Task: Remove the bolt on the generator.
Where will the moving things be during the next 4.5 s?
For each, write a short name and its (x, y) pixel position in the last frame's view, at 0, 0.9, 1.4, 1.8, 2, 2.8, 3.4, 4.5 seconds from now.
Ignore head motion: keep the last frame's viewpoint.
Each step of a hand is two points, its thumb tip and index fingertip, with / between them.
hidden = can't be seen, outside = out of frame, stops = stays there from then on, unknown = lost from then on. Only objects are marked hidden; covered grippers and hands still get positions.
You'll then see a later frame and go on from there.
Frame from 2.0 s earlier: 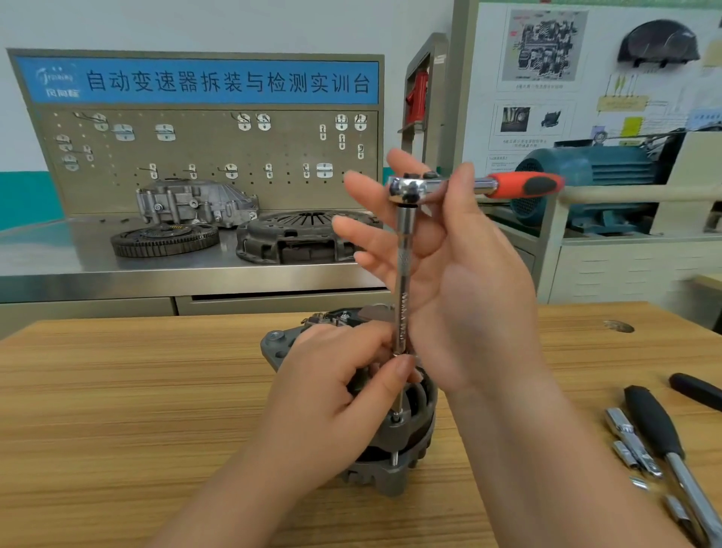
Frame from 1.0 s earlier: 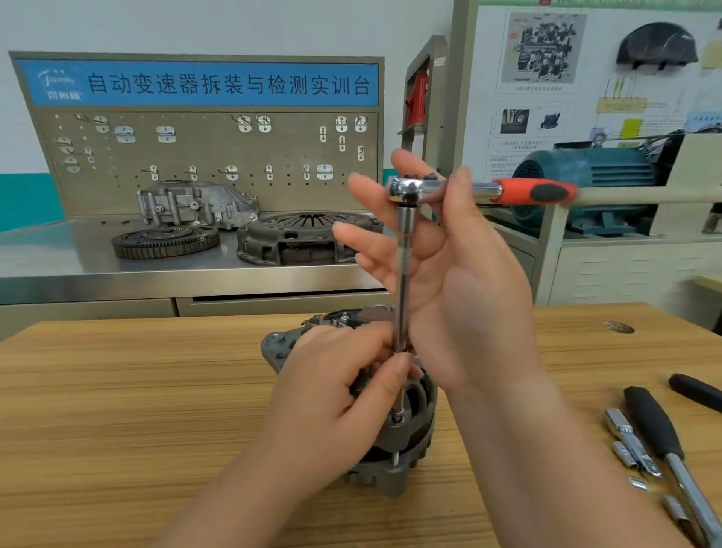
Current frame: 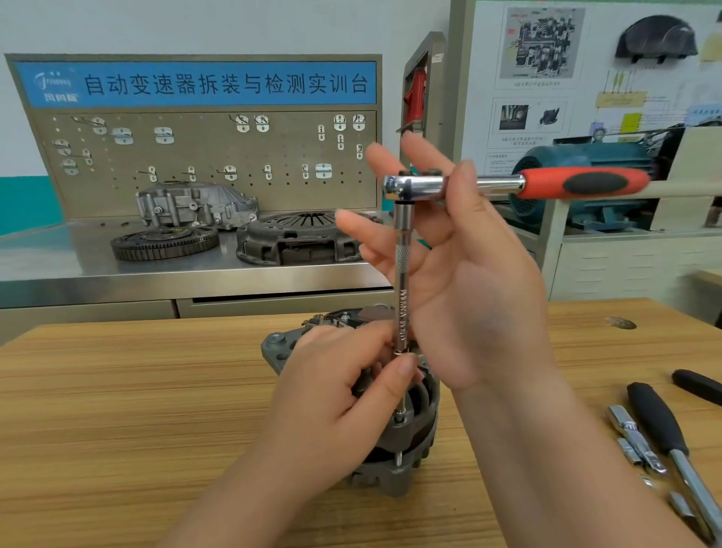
red-handled ratchet wrench with extension and socket: (421, 188) (410, 190) (402, 191) (423, 188) (408, 191) (419, 188) (411, 189) (418, 188)
left hand: (416, 345)/(412, 377) (417, 349)/(418, 363) (416, 352)/(423, 362) (418, 353)/(424, 355) (421, 358)/(429, 353) (415, 349)/(411, 378) (416, 351)/(424, 360) (415, 356)/(412, 370)
right hand: (458, 166)/(398, 143) (420, 178)/(401, 128) (409, 180)/(408, 120) (445, 168)/(404, 131) (409, 175)/(399, 124) (458, 168)/(399, 129) (406, 175)/(401, 128) (441, 175)/(409, 127)

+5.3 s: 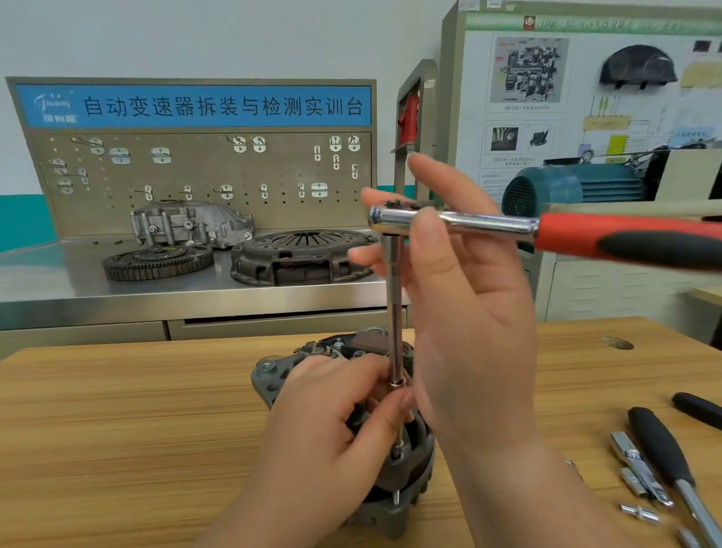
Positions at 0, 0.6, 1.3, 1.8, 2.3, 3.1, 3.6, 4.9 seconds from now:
right hand: (411, 210)/(404, 164) (402, 216)/(431, 137) (444, 210)/(405, 164) (445, 204)/(386, 175) (443, 201)/(399, 156) (413, 209)/(405, 160) (423, 205)/(396, 170) (438, 202)/(399, 154)

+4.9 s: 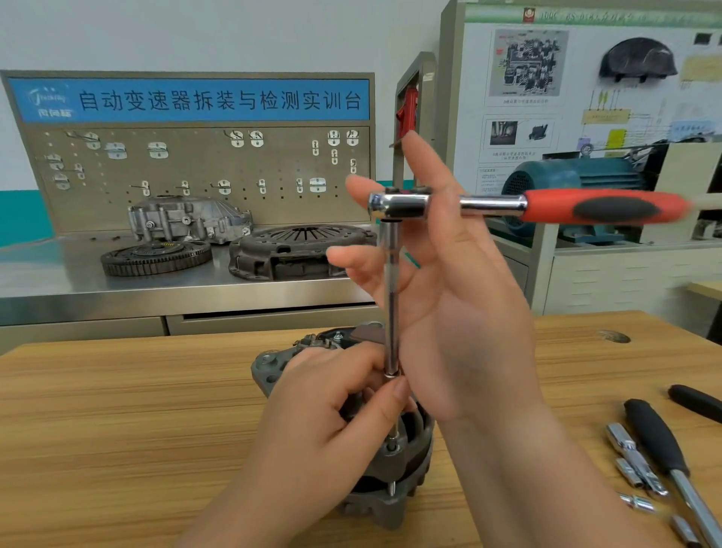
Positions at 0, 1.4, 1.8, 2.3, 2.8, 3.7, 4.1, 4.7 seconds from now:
red-handled ratchet wrench with extension and socket: (408, 205) (412, 202) (417, 201) (391, 205) (393, 204) (398, 202) (416, 200) (405, 200)
left hand: (410, 378)/(412, 397) (413, 372)/(417, 392) (412, 369)/(422, 385) (409, 372)/(421, 378) (413, 372)/(422, 384) (404, 370)/(419, 388) (406, 370)/(425, 383) (407, 375)/(420, 377)
right hand: (435, 192)/(397, 144) (446, 184)/(389, 165) (436, 182)/(396, 163) (398, 197)/(393, 147) (393, 194)/(394, 150) (416, 188)/(380, 153) (446, 187)/(391, 164) (429, 181)/(387, 161)

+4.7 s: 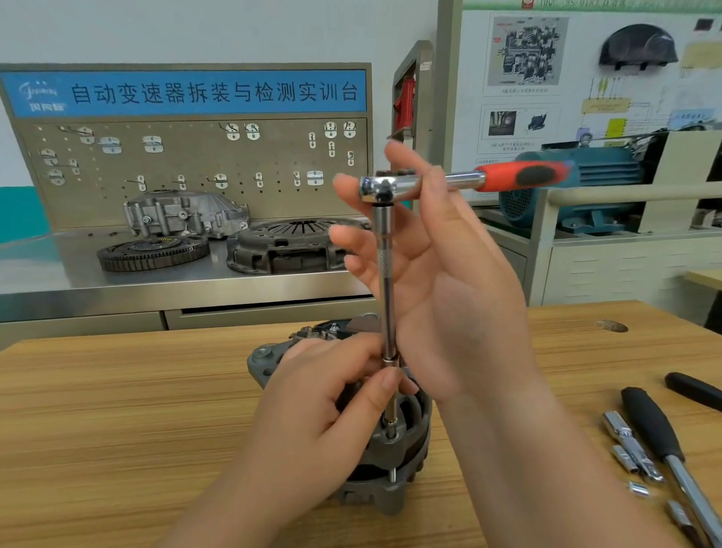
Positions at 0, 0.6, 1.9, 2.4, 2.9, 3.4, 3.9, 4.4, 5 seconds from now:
red-handled ratchet wrench with extension and socket: (398, 188) (402, 188) (392, 188) (382, 189) (392, 189) (397, 187) (399, 185) (393, 186) (401, 183)
left hand: (402, 364)/(416, 366) (401, 361)/(422, 369) (410, 364)/(421, 350) (407, 365)/(417, 352) (408, 363)/(417, 354) (407, 361)/(416, 375) (409, 364)/(421, 356) (406, 360)/(407, 390) (407, 360)/(423, 384)
right hand: (422, 167)/(379, 149) (417, 178)/(391, 140) (399, 186)/(385, 135) (384, 190)/(384, 136) (399, 184)/(389, 136) (405, 179)/(387, 138) (416, 174)/(382, 145) (418, 178)/(376, 141) (425, 171)/(371, 157)

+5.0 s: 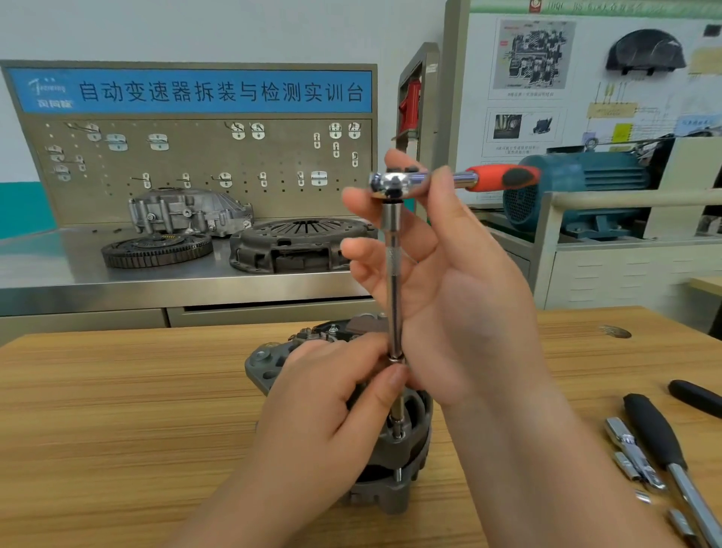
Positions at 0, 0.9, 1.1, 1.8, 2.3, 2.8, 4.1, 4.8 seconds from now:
left hand: (410, 361)/(425, 386) (414, 363)/(423, 363) (410, 359)/(425, 372) (410, 360)/(425, 355) (412, 366)/(414, 380) (410, 362)/(418, 384) (417, 366)/(424, 341) (412, 365)/(418, 373)
right hand: (432, 172)/(377, 157) (413, 180)/(399, 129) (444, 179)/(396, 150) (427, 177)/(398, 142) (435, 170)/(393, 142) (440, 170)/(400, 146) (412, 180)/(402, 131) (412, 182)/(416, 118)

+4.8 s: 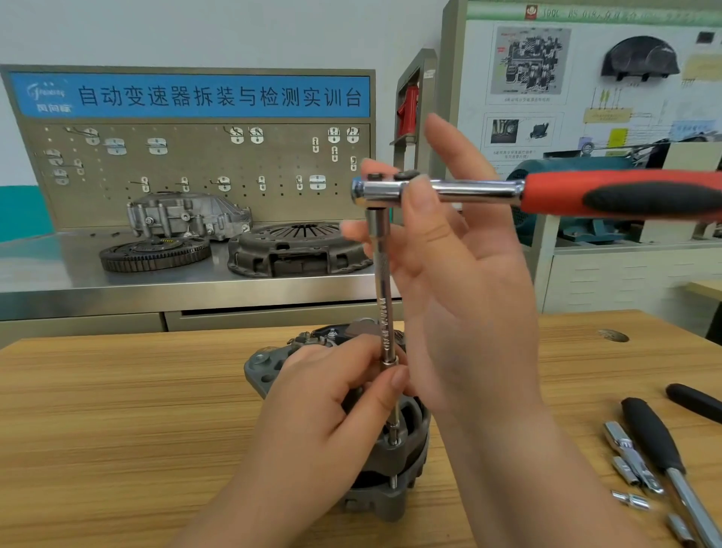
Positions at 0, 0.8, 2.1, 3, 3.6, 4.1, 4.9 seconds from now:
red-handled ratchet wrench with extension and socket: (391, 192) (403, 189) (396, 189) (407, 187) (392, 194) (397, 191) (414, 187)
left hand: (409, 370)/(415, 378) (408, 362)/(415, 387) (409, 366)/(420, 366) (415, 362)/(422, 373) (409, 379)/(408, 384) (410, 369)/(423, 361) (409, 361)/(421, 375)
right hand: (407, 190)/(412, 126) (421, 180)/(403, 143) (402, 190)/(409, 126) (423, 184)/(394, 149) (392, 185)/(385, 138) (405, 196)/(417, 143) (439, 176)/(394, 177)

